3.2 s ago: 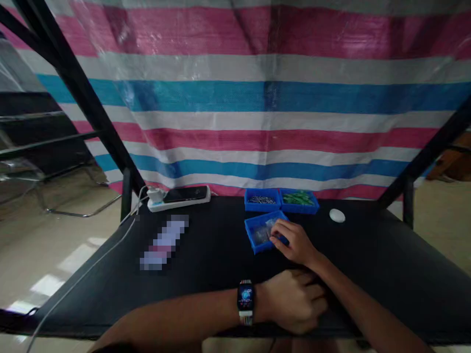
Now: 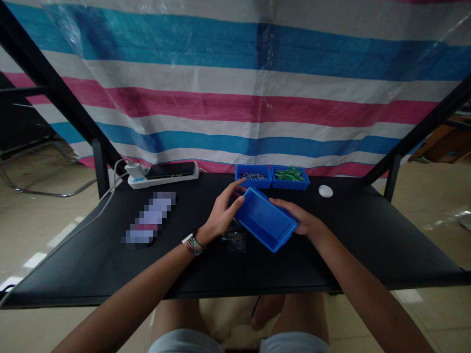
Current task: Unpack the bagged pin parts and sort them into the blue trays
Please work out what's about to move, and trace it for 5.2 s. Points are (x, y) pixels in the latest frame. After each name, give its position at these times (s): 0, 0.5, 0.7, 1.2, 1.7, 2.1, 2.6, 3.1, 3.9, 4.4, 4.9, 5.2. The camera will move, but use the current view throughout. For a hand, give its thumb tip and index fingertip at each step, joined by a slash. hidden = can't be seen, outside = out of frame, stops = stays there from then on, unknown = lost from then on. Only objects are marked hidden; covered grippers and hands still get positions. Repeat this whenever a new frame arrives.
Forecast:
blue plastic tray: (265, 219) (247, 198) (257, 186) (215, 163) (215, 175) stops
blue plastic tray: (253, 176) (253, 176) (253, 176) (253, 176) (253, 176) (255, 176) (254, 181) (250, 183) (256, 181) (261, 187) stops
bunch of loose silver pins: (253, 176) (253, 176) (253, 176) (253, 176) (253, 176) (254, 176) (252, 182) (250, 184) (256, 189) (258, 204) (257, 206) (257, 207)
left hand: (244, 196)/(247, 183) (224, 181)/(230, 183) (235, 189)/(234, 169) (208, 175)/(203, 172) (207, 184)/(203, 170) (211, 184)/(207, 175) (211, 184)/(207, 173) (218, 174)/(222, 169) (240, 189)/(243, 184) (253, 212)/(247, 189) (256, 214)/(252, 195) (256, 214)/(252, 195)
right hand: (268, 198)/(262, 206) (270, 195)/(259, 194) (274, 186)/(262, 188) (284, 185)/(268, 186) (283, 192)/(274, 189) (268, 187)/(265, 178) (260, 190)/(258, 187) (261, 195)/(256, 191) (267, 180)/(272, 164) (264, 200)/(270, 166) (267, 202)/(264, 173) (268, 204)/(263, 176)

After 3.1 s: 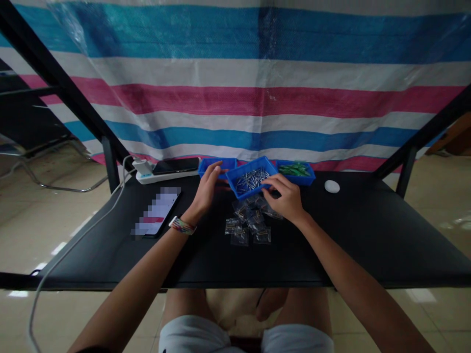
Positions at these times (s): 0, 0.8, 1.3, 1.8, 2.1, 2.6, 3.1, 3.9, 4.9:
blue plastic tray: (252, 177) (258, 176) (262, 181) (258, 180) (257, 182) (270, 171) (272, 165) hidden (248, 169)
bunch of loose silver pins: (252, 179) (259, 184) (261, 199) (260, 201) (260, 202) (259, 208) (263, 207) (259, 211) (259, 211)
left hand: (221, 169)/(225, 164) (242, 184)/(246, 179) (256, 207)/(250, 184) (259, 209)/(256, 190) (259, 209)/(255, 190) (266, 201)/(260, 178) (266, 204)/(267, 197) (261, 208)/(266, 206) (260, 207)/(266, 204)
right hand: (264, 190)/(259, 186) (269, 175)/(275, 159) (267, 194)/(272, 160) (269, 197)/(266, 168) (270, 199)/(265, 171) (282, 184)/(287, 158) (284, 162)/(283, 143) unknown

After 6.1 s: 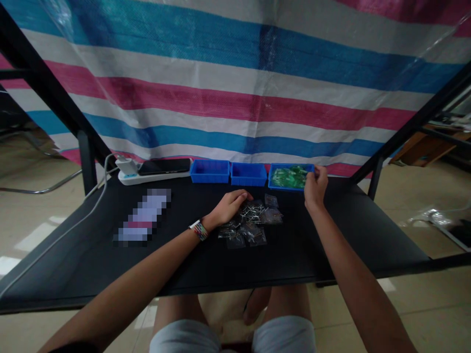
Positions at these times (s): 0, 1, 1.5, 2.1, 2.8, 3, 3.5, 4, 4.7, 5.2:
blue plastic tray: (291, 177) (271, 179) (295, 170) (284, 178) stops
bunch of clear bags of metal pins: (252, 226) (252, 226) (252, 226) (252, 226) (258, 232) (264, 245) (270, 239) (256, 231) hidden hidden
bunch of green bags of pins: (289, 177) (255, 204) (257, 210) (257, 210) (256, 205) (256, 206) (260, 213) (249, 211) (258, 221) (248, 212)
left hand: (247, 194)/(252, 202) (234, 192)/(235, 191) (240, 192)/(239, 183) (237, 197)/(238, 193) (250, 212)/(251, 209) (257, 217)/(257, 213) (263, 201)/(270, 200) (245, 216)/(251, 211) (261, 247)/(267, 223) (282, 249)/(293, 244)
right hand: (310, 174)/(311, 166) (280, 191)/(277, 177) (301, 177)/(304, 164) (289, 179)/(297, 166) (272, 212)/(258, 206) (262, 210)/(252, 192) (229, 270)/(227, 246) (272, 222)/(261, 206) (279, 207)/(272, 187) (268, 201)/(253, 195)

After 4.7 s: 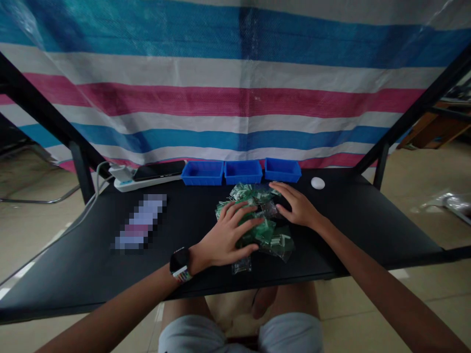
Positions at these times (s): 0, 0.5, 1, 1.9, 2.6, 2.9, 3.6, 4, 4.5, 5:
bunch of green bags of pins: (255, 220) (245, 211) (254, 215) (235, 223) (234, 220) (234, 220) (234, 217) (235, 214) (236, 219) (236, 219)
small clear bag of pins: hidden hidden hidden hidden hidden hidden hidden (259, 193) (265, 185) (252, 193)
left hand: (257, 248)/(263, 223) (280, 248)/(292, 242) (263, 212)/(264, 199) (240, 197)/(245, 189) (230, 179)/(234, 176) (230, 179)/(234, 174) (237, 242)/(237, 213) (255, 230)/(243, 206) (252, 161)/(249, 173) (249, 195)/(251, 193)
right hand: (276, 204)/(267, 185) (264, 199)/(249, 193) (273, 194)/(264, 189) (266, 224)/(260, 195) (276, 179)/(271, 179) (276, 179)/(271, 175) (253, 201)/(251, 204) (259, 189)/(259, 188) (268, 183)/(267, 184) (260, 187)/(258, 181)

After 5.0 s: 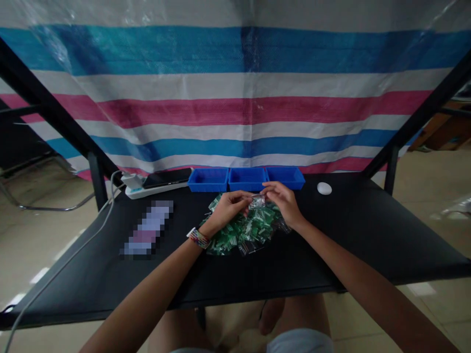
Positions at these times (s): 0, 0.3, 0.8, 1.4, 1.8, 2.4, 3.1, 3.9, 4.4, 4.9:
small clear bag of pins: (257, 198) (255, 199) (254, 197) (255, 200) (253, 197) (256, 194) (251, 192) (209, 182) stops
small clear bag of pins: hidden hidden hidden hidden hidden hidden hidden (267, 202) (268, 201) (269, 187)
left hand: (254, 200)/(255, 199) (254, 198)/(256, 200) (252, 196)/(250, 202) (256, 201)/(252, 206) (252, 194)/(251, 199) (252, 197)/(250, 196) (249, 193)/(247, 196) (206, 171)/(210, 173) (215, 180)/(216, 181) (226, 184)/(227, 188)
right hand: (265, 193)/(262, 186) (258, 193)/(261, 198) (256, 201)/(257, 203) (258, 202)/(262, 209) (257, 202)/(256, 200) (261, 195)/(261, 195) (263, 197)/(258, 186) (268, 201)/(261, 199) (271, 197)/(264, 197) (272, 184)/(269, 177)

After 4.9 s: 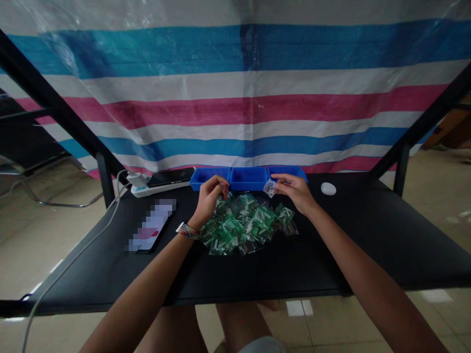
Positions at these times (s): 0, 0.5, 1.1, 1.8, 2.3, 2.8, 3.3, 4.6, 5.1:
small clear bag of pins: (270, 188) (259, 187) (252, 197) (250, 196) (251, 198) (255, 200) (254, 199) (254, 196) (205, 174)
left hand: (227, 185)/(227, 189) (251, 197)/(251, 204) (250, 198)/(247, 203) (247, 194)/(242, 202) (249, 196)/(246, 203) (251, 200)/(248, 206) (252, 200)/(249, 206) (252, 200)/(248, 191) (208, 172)/(208, 175)
right hand: (273, 185)/(270, 178) (265, 188)/(265, 179) (258, 194)/(258, 193) (257, 197)/(256, 196) (257, 198)/(257, 197) (264, 196)/(260, 198) (262, 196)/(259, 199) (260, 197)/(266, 195) (264, 206)/(262, 198)

